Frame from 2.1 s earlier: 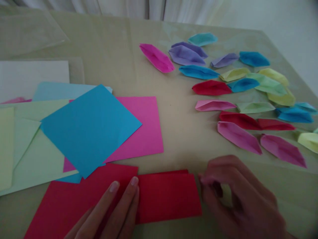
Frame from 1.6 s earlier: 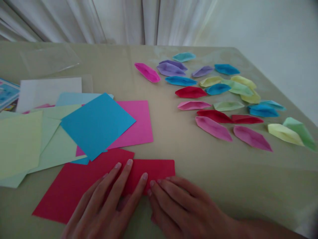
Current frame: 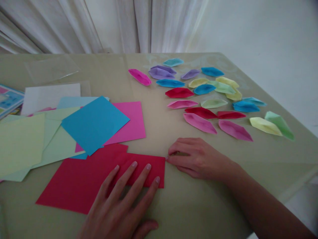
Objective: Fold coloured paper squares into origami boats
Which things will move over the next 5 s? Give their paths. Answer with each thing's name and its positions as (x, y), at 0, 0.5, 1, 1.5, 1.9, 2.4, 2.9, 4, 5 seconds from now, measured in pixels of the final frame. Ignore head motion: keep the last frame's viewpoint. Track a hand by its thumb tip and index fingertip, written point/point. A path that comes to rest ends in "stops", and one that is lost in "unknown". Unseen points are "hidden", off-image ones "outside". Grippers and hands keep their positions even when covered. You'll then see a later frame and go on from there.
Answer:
red paper square: (140, 171) (141, 171) (140, 171) (139, 171) (137, 170) (138, 169) (136, 171) (135, 201) (126, 215)
left hand: (153, 213)/(158, 183) (158, 219)/(159, 184) (154, 218)/(158, 182) (134, 231)/(138, 189) (118, 224)/(119, 185) (135, 201)/(141, 178) (123, 192)/(134, 177) (114, 193)/(117, 210) (113, 198)/(117, 190)
right hand: (172, 161)/(169, 164) (171, 162)/(171, 163) (172, 176)/(164, 171) (158, 188)/(155, 175) (155, 219)/(155, 187) (142, 186)/(148, 181) (142, 185)/(141, 178) (143, 184)/(144, 190) (139, 207)/(158, 216)

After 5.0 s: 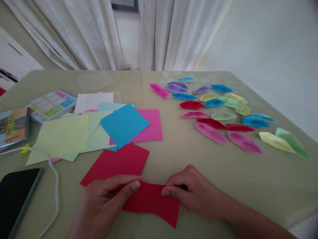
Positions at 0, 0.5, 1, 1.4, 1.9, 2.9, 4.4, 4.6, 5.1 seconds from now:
red paper square: (149, 199) (148, 193) (156, 181) (157, 180) (152, 181) (149, 163) (148, 159) stops
left hand: (140, 183)/(140, 179) (130, 178)/(132, 169) (139, 193)/(140, 163) (137, 188)/(139, 166) (136, 180)/(126, 156) (148, 193)/(151, 184) (148, 198)/(151, 176) (152, 200)/(152, 176) (153, 201)/(153, 177)
right hand: (160, 193)/(174, 207) (168, 175)/(178, 191) (172, 159)/(177, 167) (173, 166)/(170, 159) (168, 162)/(168, 170) (163, 190)/(161, 183) (163, 163)/(164, 164) stops

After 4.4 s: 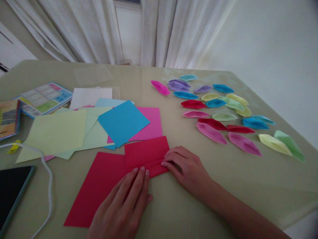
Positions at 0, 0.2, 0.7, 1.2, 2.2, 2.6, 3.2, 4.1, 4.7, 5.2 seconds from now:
red paper square: (147, 158) (147, 158) (147, 158) (147, 157) (148, 157) (148, 157) (144, 162) (171, 158) (164, 170) (165, 164)
red paper square: (103, 190) (103, 190) (103, 190) (103, 190) (103, 190) (103, 190) (127, 224) (143, 207) (98, 191) (97, 189)
left hand: (147, 198)/(150, 175) (151, 199)/(151, 175) (152, 200)/(152, 176) (149, 200)/(151, 177) (149, 198)/(156, 176) (155, 200)/(153, 174) (144, 209)/(145, 196) outside/(153, 228) (153, 183)/(159, 172) (156, 174)/(155, 170)
right hand: (163, 162)/(164, 163) (163, 161)/(164, 162) (164, 160)/(164, 162) (163, 161)/(164, 161) (175, 156)/(166, 155) (159, 203)/(156, 175) (159, 187)/(166, 163) (179, 151)/(168, 143) (167, 195)/(158, 163) (174, 179)/(170, 178)

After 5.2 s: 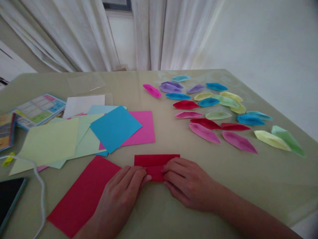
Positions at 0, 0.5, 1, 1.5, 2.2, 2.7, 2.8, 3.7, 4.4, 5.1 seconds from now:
left hand: (147, 179)/(148, 175) (137, 188)/(151, 175) (137, 196)/(152, 179) (149, 195)/(154, 178) (156, 201)/(153, 175) (153, 198)/(155, 174) (153, 198)/(155, 174) (154, 198)/(156, 172) (168, 201)/(160, 172) (158, 211)/(157, 176)
right hand: (166, 184)/(163, 183) (166, 168)/(166, 168) (164, 164)/(167, 164) (165, 163)/(167, 165) (167, 162)/(171, 162) (172, 156)/(175, 158) (172, 157)/(176, 160) (172, 157)/(178, 160) (175, 157)/(180, 159) (154, 230)/(158, 177)

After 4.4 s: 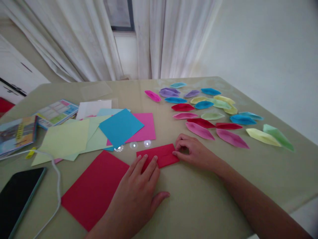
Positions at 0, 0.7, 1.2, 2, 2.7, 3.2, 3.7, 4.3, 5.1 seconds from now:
left hand: (168, 190)/(160, 165) (159, 199)/(157, 168) (144, 207)/(147, 178) (172, 176)/(173, 152) (144, 168)/(145, 150) (146, 170)/(148, 159) (151, 180)/(156, 179) (152, 184)/(159, 179) (150, 188)/(160, 183)
right hand: (174, 152)/(178, 154) (155, 215)/(158, 169) (160, 217)/(160, 168) (178, 190)/(175, 165) (167, 158)/(165, 148) (169, 160)/(165, 156) (166, 184)/(160, 156) (162, 180)/(163, 181) (166, 174)/(168, 175)

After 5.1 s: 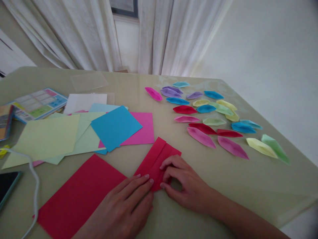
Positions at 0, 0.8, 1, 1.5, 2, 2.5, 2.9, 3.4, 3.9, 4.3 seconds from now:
left hand: (145, 200)/(157, 193) (147, 200)/(159, 190) (147, 201)/(159, 190) (148, 203)/(158, 191) (152, 203)/(157, 193) (153, 200)/(160, 190) (155, 202)/(161, 192) (158, 207)/(161, 194) (159, 214)/(161, 193) (156, 209)/(157, 193)
right hand: (164, 184)/(166, 185) (165, 183)/(167, 184) (165, 184)/(167, 184) (165, 183)/(167, 184) (164, 184)/(166, 185) (165, 184)/(167, 185) (165, 183)/(166, 184) (170, 187)/(168, 186) (173, 205)/(170, 190) (170, 204)/(169, 188)

